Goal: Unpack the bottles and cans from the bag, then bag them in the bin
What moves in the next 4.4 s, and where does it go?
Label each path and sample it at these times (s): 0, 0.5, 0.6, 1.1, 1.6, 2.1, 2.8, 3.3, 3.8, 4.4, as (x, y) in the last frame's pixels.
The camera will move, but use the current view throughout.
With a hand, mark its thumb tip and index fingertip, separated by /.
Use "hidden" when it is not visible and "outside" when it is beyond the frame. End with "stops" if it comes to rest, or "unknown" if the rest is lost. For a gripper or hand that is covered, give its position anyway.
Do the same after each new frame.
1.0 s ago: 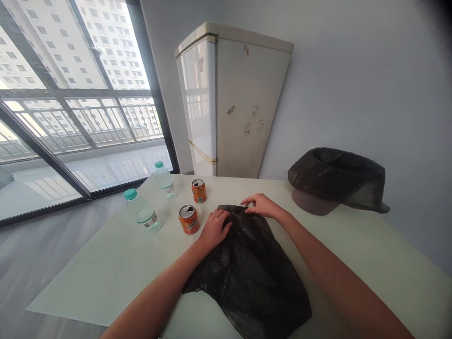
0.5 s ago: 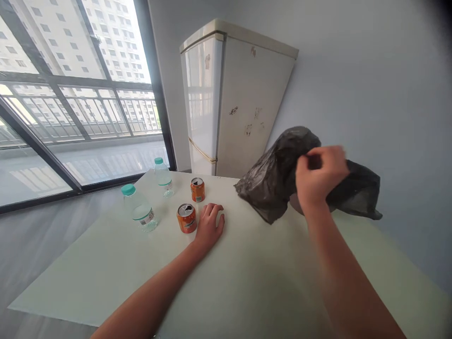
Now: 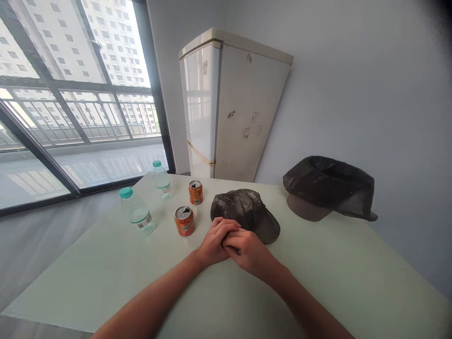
black plastic bag: (245, 211) (240, 225) (240, 226) (242, 248) (291, 237) (257, 225) (236, 235) (250, 228) (225, 260) (230, 259)
left hand: (238, 244)/(238, 231) (234, 233)/(230, 241) (235, 235)/(232, 242) (238, 235)/(234, 243) (227, 225)/(230, 229) (216, 233)/(227, 214) (240, 254)/(244, 251) (238, 256)/(244, 254) (235, 244)/(240, 244) (233, 246)/(241, 243)
right hand: (227, 247)/(226, 257) (229, 283)/(229, 283) (226, 289)/(225, 272) (223, 320)/(229, 319) (432, 246)/(364, 250) (308, 186)/(314, 201) (264, 183)/(255, 189) (262, 208)/(258, 205) (245, 227)/(238, 218) (243, 226)/(240, 224)

